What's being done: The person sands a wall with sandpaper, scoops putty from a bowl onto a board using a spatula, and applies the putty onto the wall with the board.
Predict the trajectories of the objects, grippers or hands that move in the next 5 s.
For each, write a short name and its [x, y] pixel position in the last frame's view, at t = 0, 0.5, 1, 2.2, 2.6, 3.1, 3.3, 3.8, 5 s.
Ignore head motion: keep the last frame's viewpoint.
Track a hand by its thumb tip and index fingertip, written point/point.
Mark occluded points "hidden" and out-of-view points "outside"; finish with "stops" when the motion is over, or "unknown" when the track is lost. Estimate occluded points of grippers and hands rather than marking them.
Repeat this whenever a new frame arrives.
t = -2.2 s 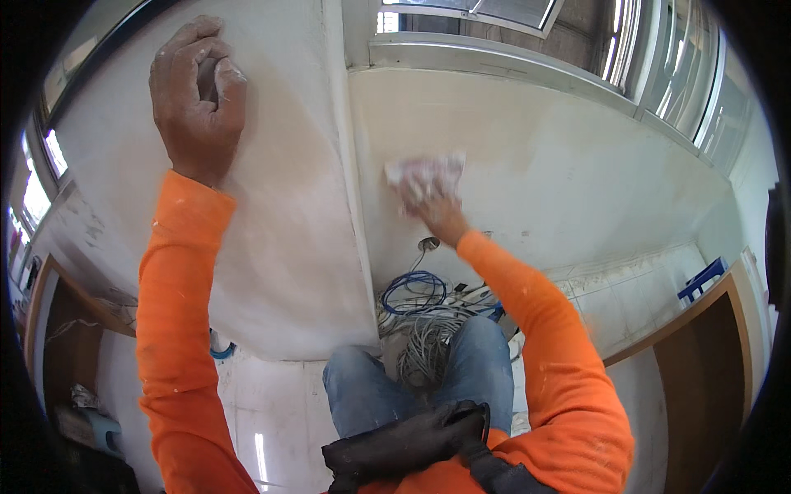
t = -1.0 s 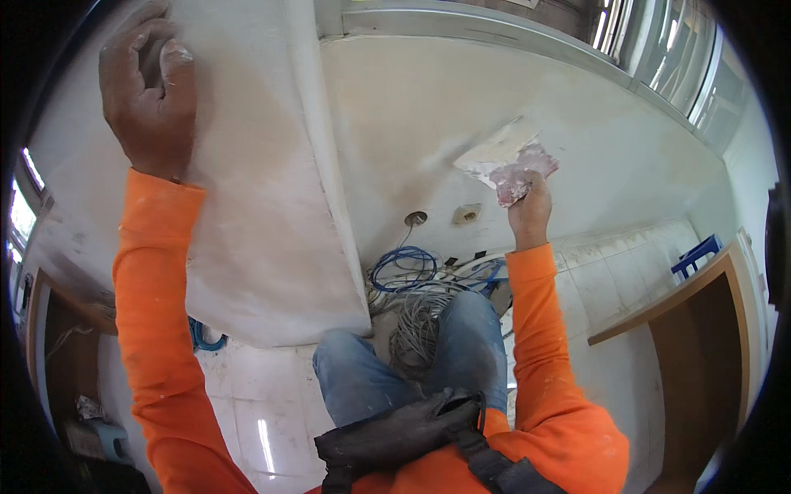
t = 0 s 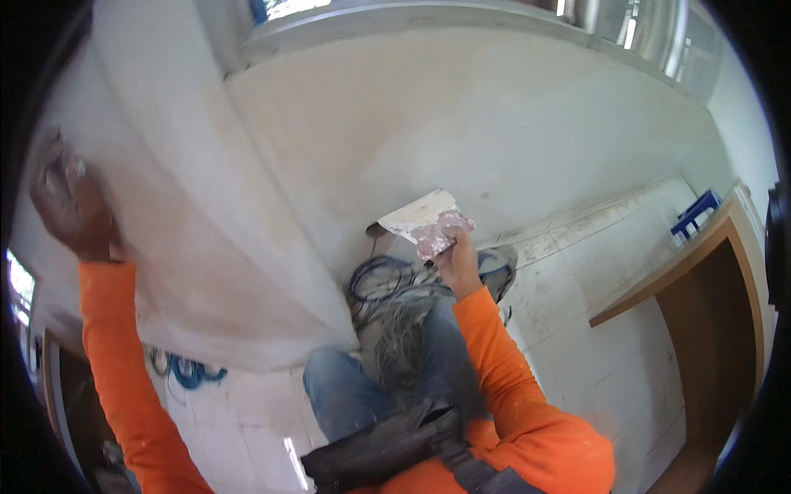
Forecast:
pink putty-smeared scraper board: [430, 222] [540, 91] [490, 146] [522, 121] [465, 56] [474, 59] [450, 137] [380, 84] [364, 121]
left hand: [72, 159]/[57, 145] [66, 169]/[55, 151] [62, 179]/[53, 157] [62, 173]/[52, 151] [70, 165]/[59, 144] stops
right hand: [456, 223]/[446, 214] [534, 120]/[543, 92] [500, 166]/[503, 140] [504, 129]/[525, 107] [447, 70]/[469, 43] [471, 96]/[461, 64] [466, 148]/[453, 121] [380, 106]/[386, 64] [361, 152]/[353, 110]

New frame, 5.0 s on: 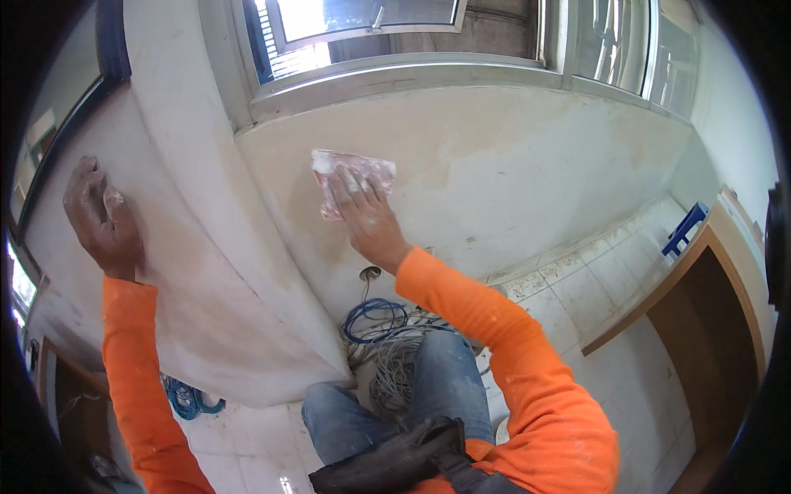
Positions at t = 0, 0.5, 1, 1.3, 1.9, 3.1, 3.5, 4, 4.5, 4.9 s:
pink putty-smeared scraper board: [352, 179] [485, 128] [443, 155] [472, 193] [359, 233] [458, 288] [489, 340] [473, 329] [491, 340] [493, 326]
small metal spatula: hidden hidden hidden hidden hidden hidden hidden [525, 442] [523, 429] [521, 420]
left hand: [103, 195]/[95, 171] [103, 190]/[95, 166] [106, 184]/[98, 164] [100, 188]/[89, 167] [100, 189]/[93, 169] [116, 210]/[91, 158] [477, 378]/[476, 367] [467, 353]/[474, 353] [488, 360]/[482, 351] [486, 338]/[488, 334]
right hand: [351, 206]/[343, 169] [468, 140]/[482, 118] [426, 184]/[426, 161] [466, 201]/[469, 176] [361, 245]/[357, 220] [462, 307]/[458, 301] [509, 354]/[503, 343] [531, 434]/[540, 428] [504, 438]/[505, 436] [522, 418]/[529, 420]

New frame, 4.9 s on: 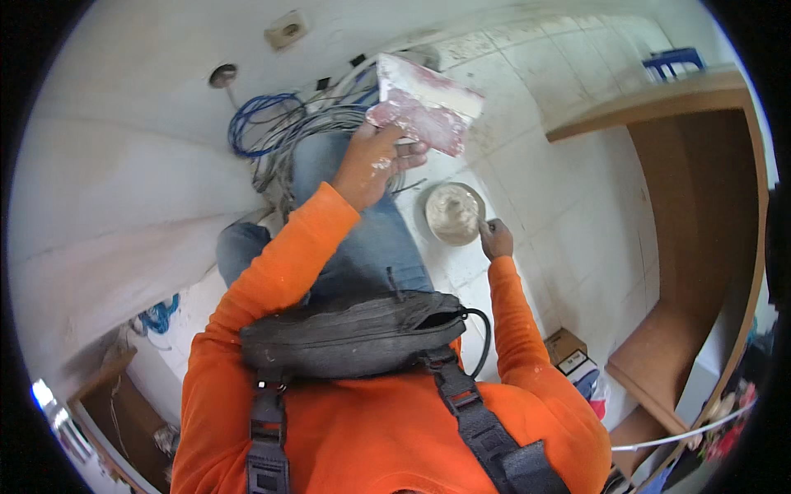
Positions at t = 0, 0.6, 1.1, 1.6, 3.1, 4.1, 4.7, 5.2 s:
pink putty-smeared scraper board: [424, 107] [446, 132] [448, 170] [468, 181] [451, 186] [448, 187] [477, 182] [463, 203]
small metal spatula: [481, 225] [472, 230] [468, 235] [456, 262] [442, 256] [439, 248] [456, 267] [508, 233]
left hand: [414, 128]/[418, 121] [449, 163]/[450, 153] [460, 191]/[453, 201] [462, 195]/[455, 198] [449, 201]/[432, 220] [445, 200]/[434, 217] [460, 185]/[463, 181] [459, 180]/[461, 187]
right hand: [481, 223]/[489, 225] [465, 228]/[471, 229] [466, 239]/[474, 237] [452, 264]/[460, 263] [448, 253]/[445, 255] [441, 246]/[437, 245] [471, 267]/[463, 266] [528, 252]/[520, 242]

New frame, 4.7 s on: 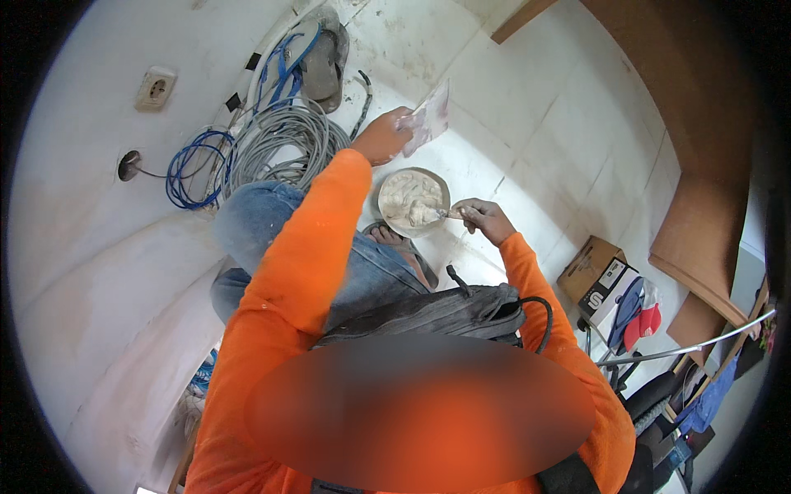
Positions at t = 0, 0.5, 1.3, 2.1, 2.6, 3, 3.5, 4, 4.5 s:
pink putty-smeared scraper board: [426, 121] [416, 153] [375, 115] [384, 112] [390, 113] [392, 115] [381, 112] [371, 104] [316, 202]
small metal spatula: [447, 214] [478, 166] [454, 190] [446, 186] [426, 188] [422, 184] [422, 195] [490, 137] [435, 165]
left hand: [409, 133]/[412, 125] [398, 132]/[408, 136] [346, 92]/[374, 87] [353, 91]/[374, 91] [354, 95]/[372, 91] [360, 95]/[377, 93] [352, 93]/[368, 90] [329, 89]/[354, 80] [238, 173]/[288, 112]
right hand: [463, 208]/[455, 210] [509, 178]/[498, 169] [473, 207]/[474, 194] [459, 177]/[462, 181] [433, 187]/[437, 189] [415, 189]/[418, 191] [426, 186]/[426, 193] [538, 155]/[516, 149] [485, 195]/[490, 185]

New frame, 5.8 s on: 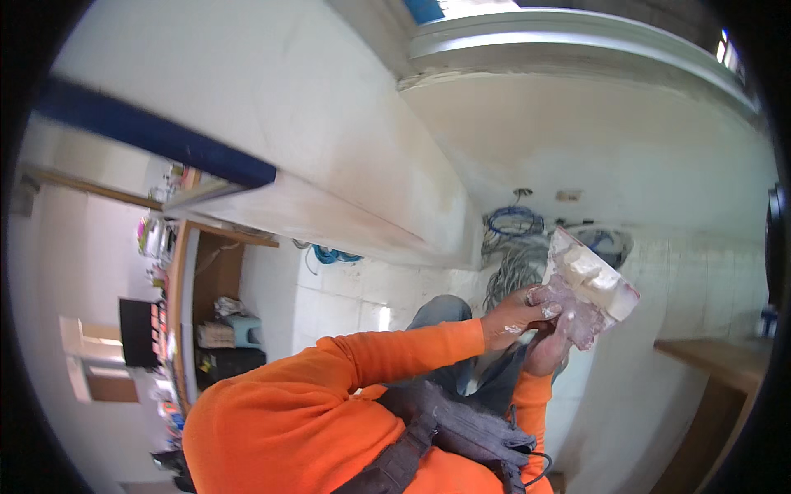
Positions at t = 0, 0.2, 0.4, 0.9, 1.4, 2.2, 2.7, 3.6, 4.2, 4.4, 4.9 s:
pink putty-smeared scraper board: [586, 287] [562, 311] [546, 342] [454, 298] [399, 238] [473, 232] [315, 210] [400, 243] [323, 216] [356, 257] [310, 201]
left hand: [555, 306]/[562, 298] [536, 344]/[539, 341] [447, 362]/[448, 357] [281, 251]/[285, 238] [259, 236]/[265, 202] [262, 181]/[272, 141] [258, 188]/[272, 143] [249, 185]/[275, 153] [250, 185]/[275, 151] [248, 183]/[273, 147] [248, 187]/[274, 155]
right hand: [570, 311]/[554, 299] [551, 336]/[544, 322] [528, 363]/[541, 353] [436, 315]/[437, 310] [361, 239]/[386, 239] [457, 248]/[480, 239] [292, 227]/[314, 214] [398, 263]/[403, 247] [306, 236]/[325, 224] [350, 269]/[356, 255] [313, 233]/[333, 219]

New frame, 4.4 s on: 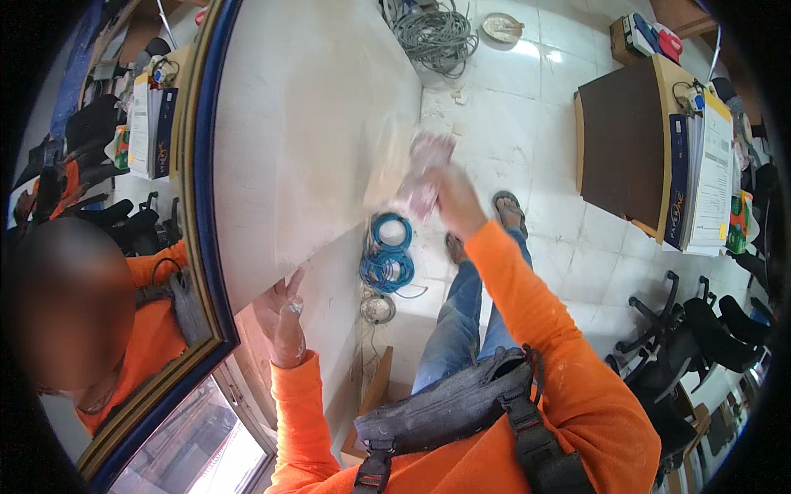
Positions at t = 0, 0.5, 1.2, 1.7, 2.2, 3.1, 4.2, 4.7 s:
pink putty-smeared scraper board: [409, 170] [335, 200] [362, 218] [373, 129] outside [294, 189] outside [397, 120]
left hand: [294, 298]/[256, 255] [299, 299]/[267, 259] [295, 297]/[269, 263] [278, 288]/[259, 270] [254, 255]/[234, 230] [276, 252]/[215, 269] [276, 249]/[209, 260] [264, 251]/[207, 266]
right hand: [423, 180]/[408, 172] [376, 203]/[363, 166] [399, 221]/[379, 199] [396, 142]/[389, 121] [372, 11]/outside [310, 177]/[288, 159] outside [412, 127]/[400, 111]

